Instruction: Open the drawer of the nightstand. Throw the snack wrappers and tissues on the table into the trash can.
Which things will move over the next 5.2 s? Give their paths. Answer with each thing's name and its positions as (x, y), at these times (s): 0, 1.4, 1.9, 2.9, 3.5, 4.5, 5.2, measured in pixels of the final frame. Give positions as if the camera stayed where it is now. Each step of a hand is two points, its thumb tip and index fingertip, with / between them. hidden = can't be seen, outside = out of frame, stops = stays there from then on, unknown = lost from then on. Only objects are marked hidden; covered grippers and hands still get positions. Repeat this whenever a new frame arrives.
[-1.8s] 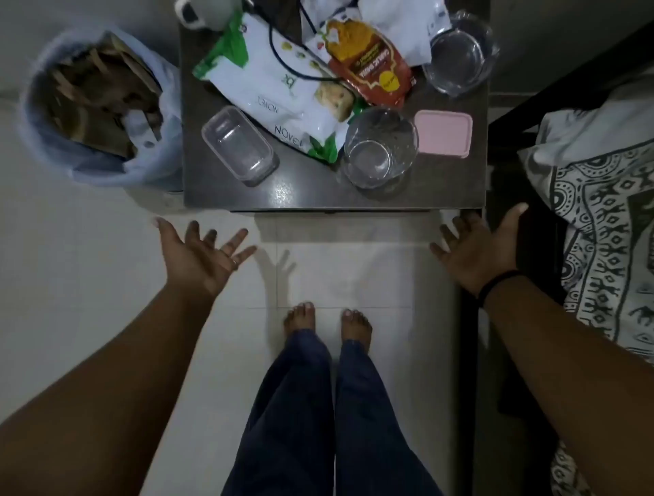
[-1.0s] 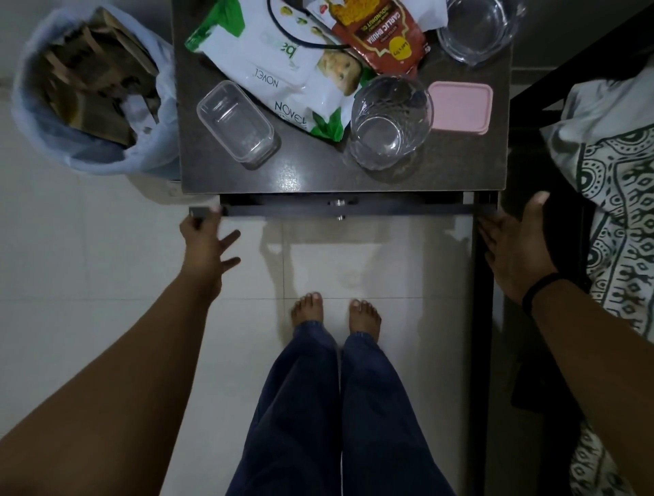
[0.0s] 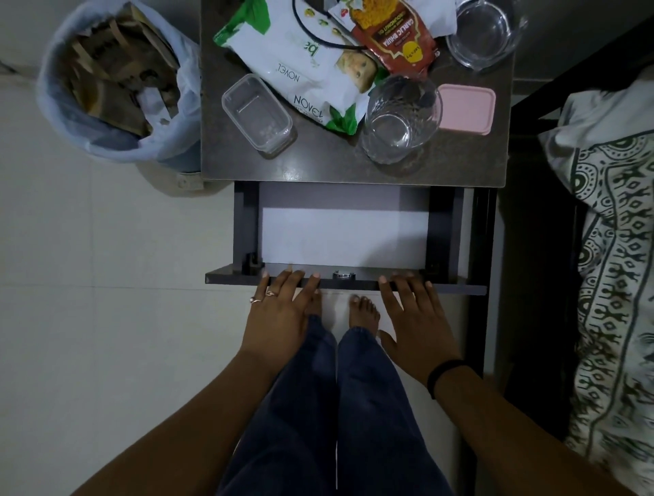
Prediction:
dark nightstand drawer: (345, 233) (347, 276) stops
red snack wrapper: (392, 33) (392, 33) (392, 33) (373, 32) (324, 99) (311, 112) (316, 121)
large white tissue: (437, 15) (437, 15) (437, 15) (437, 15) (395, 50) (336, 95) (327, 103)
left hand: (297, 317)/(311, 279) (292, 217)/(305, 174) (312, 146)/(325, 85) (326, 44)/outside (285, 117)/(295, 71) (252, 52)/(264, 36) (269, 47)/(274, 39)
right hand: (385, 333)/(386, 283) (397, 180)/(396, 150) (376, 147)/(385, 85) (373, 38)/(353, 17) (397, 33)/(374, 5) (313, 20)/outside outside

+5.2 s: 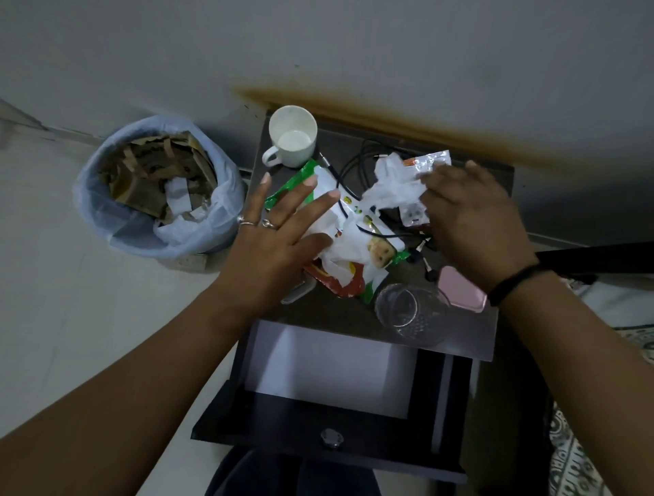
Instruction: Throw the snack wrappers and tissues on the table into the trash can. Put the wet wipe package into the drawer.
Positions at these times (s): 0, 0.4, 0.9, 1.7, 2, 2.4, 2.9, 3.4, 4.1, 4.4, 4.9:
red snack wrapper: (337, 280) (326, 293) (195, 217) (186, 205) (167, 198) (166, 199) (166, 199) (166, 199) (166, 199) (166, 199) hidden
large white tissue: (345, 251) (323, 277) (185, 202) (181, 183) (182, 185) (175, 189) stops
small white tissue: (393, 186) (342, 249) (172, 168) (156, 148) hidden hidden hidden hidden hidden hidden hidden
silver and orange snack wrapper: (424, 179) (424, 179) (416, 173) (182, 136) (173, 164) (182, 196) (187, 207) stops
green and white wet wipe package: (342, 223) (342, 223) (342, 223) (342, 223) (342, 223) (342, 223) (342, 223) (342, 223) (308, 246) (302, 234) (317, 398)
clear plastic box: (298, 290) (298, 290) (298, 290) (298, 290) (298, 290) (298, 290) (298, 290) (298, 290) (245, 278) (255, 272) (273, 260)
left hand: (316, 249)/(320, 239) (308, 268)/(309, 255) (142, 213)/(154, 194) (135, 196)/(141, 169) (136, 225)/(149, 213) (120, 231)/(130, 204) (180, 255)/(199, 237) (292, 310)/(301, 275) (228, 296)/(247, 295) (233, 295)/(254, 291) (248, 366)/(269, 338)
right hand: (440, 214)/(426, 196) (382, 285)/(364, 255) (391, 220)/(403, 175) (169, 177)/(161, 151) (158, 192)/(165, 185) (176, 224)/(170, 203) (191, 277)/(185, 258) (327, 283)/(336, 249) (286, 293)/(308, 233) (307, 288)/(310, 228) (341, 454)/(321, 396)

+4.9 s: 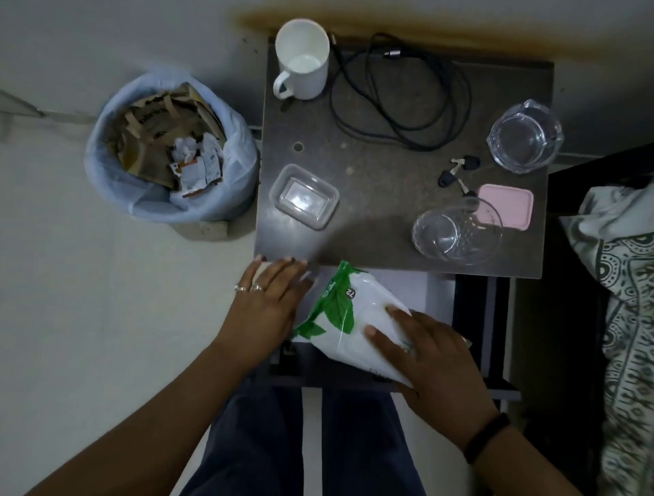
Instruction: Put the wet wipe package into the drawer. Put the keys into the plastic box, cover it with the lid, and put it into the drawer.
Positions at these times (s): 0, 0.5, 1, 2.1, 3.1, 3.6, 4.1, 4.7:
green and white wet wipe package: (366, 327) (361, 319) (337, 318) (354, 324) stops
clear drinking glass: (457, 232) (457, 232) (457, 232) (457, 232) (391, 154) stops
clear plastic box: (305, 196) (305, 196) (305, 196) (305, 196) (305, 196) (318, 205) (361, 239) (366, 241)
pair of black-headed keys: (458, 170) (458, 170) (458, 170) (458, 170) (472, 160) (436, 199) (434, 215) (399, 255)
left hand: (291, 307)/(308, 278) (316, 350)/(308, 305) (319, 349)/(321, 314) (373, 305)/(388, 279) (404, 186)/(380, 102) (343, 254)/(341, 223) (364, 275)/(363, 232) (374, 275)/(348, 205)
right hand: (397, 377)/(370, 324) (387, 354)/(356, 323) (335, 353)/(319, 314) (411, 297)/(402, 282) (452, 182)/(453, 152) (445, 232)/(425, 207) (427, 216)/(430, 209) (448, 238)/(433, 213)

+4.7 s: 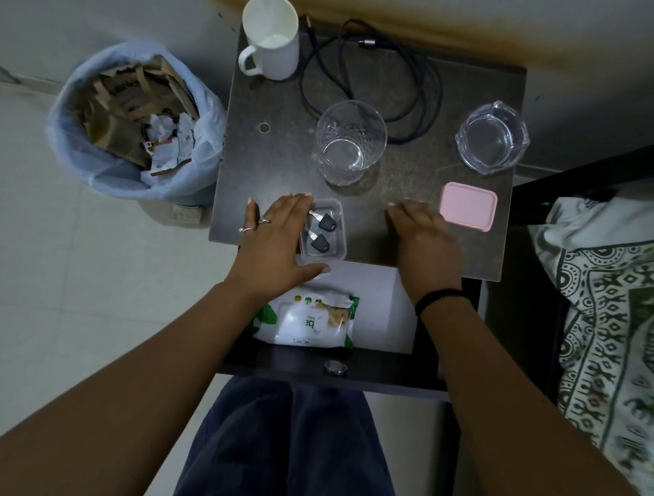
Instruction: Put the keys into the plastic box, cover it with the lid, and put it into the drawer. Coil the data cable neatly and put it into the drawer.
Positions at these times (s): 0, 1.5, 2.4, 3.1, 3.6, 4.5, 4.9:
clear plastic box: (323, 230) (349, 232) (349, 232) (379, 275) (369, 319) (369, 327) (369, 327)
pink plastic lid: (468, 207) (412, 207) (350, 222) (377, 268) (368, 315) (370, 325) (370, 325)
left hand: (329, 265)/(308, 192) (329, 260)/(326, 209) (317, 266)/(329, 218) (316, 270)/(341, 230) (307, 284)/(334, 240) (270, 272)/(292, 219) (269, 279)/(290, 223)
right hand: (407, 234)/(394, 208) (413, 234)/(430, 199) (327, 281)/(347, 227) (365, 291)/(391, 236) (353, 326)/(379, 298) (401, 181)/(408, 147) (395, 130)/(401, 126)

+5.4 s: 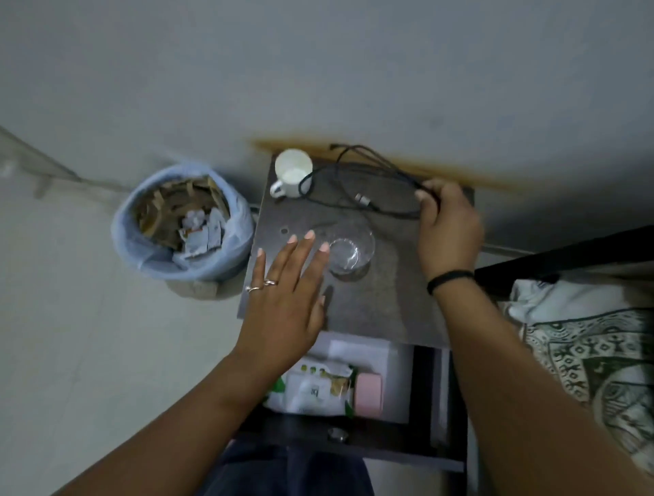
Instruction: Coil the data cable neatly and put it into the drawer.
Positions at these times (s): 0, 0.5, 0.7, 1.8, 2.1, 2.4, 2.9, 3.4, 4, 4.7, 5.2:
black data cable: (368, 184) (375, 98) (407, 144) hidden hidden outside hidden hidden (272, 283) hidden (427, 482)

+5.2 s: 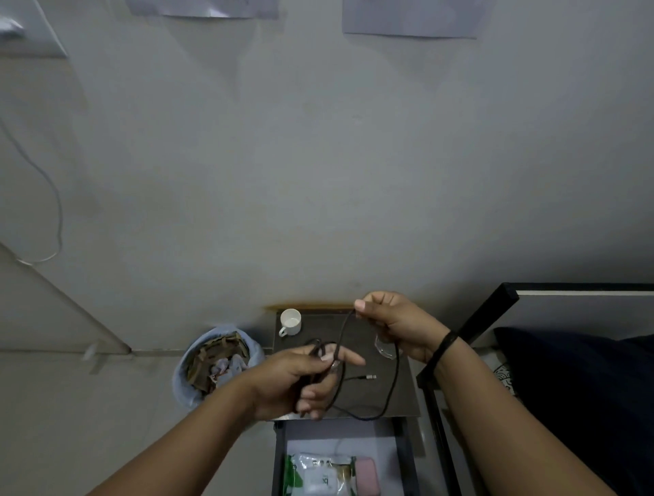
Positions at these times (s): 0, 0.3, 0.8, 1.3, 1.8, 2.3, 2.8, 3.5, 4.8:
black data cable: (332, 373) (305, 350) (291, 326) (300, 304) (314, 338) (318, 324) (311, 327) (316, 336) (326, 330)
left hand: (340, 355)/(366, 365) (309, 306)/(331, 280) (326, 333)/(323, 287) (309, 271)/(317, 251) (340, 321)/(344, 343) (317, 280)/(318, 303) (311, 303)/(313, 328) (303, 305)/(305, 325) (309, 305)/(314, 322)
right hand: (352, 300)/(360, 316) (328, 323)/(327, 344) (327, 330)/(343, 336) (329, 316)/(330, 333) (343, 322)/(357, 313) (323, 314)/(316, 319) (323, 314)/(319, 323) (338, 320)/(330, 324) (326, 317)/(323, 313)

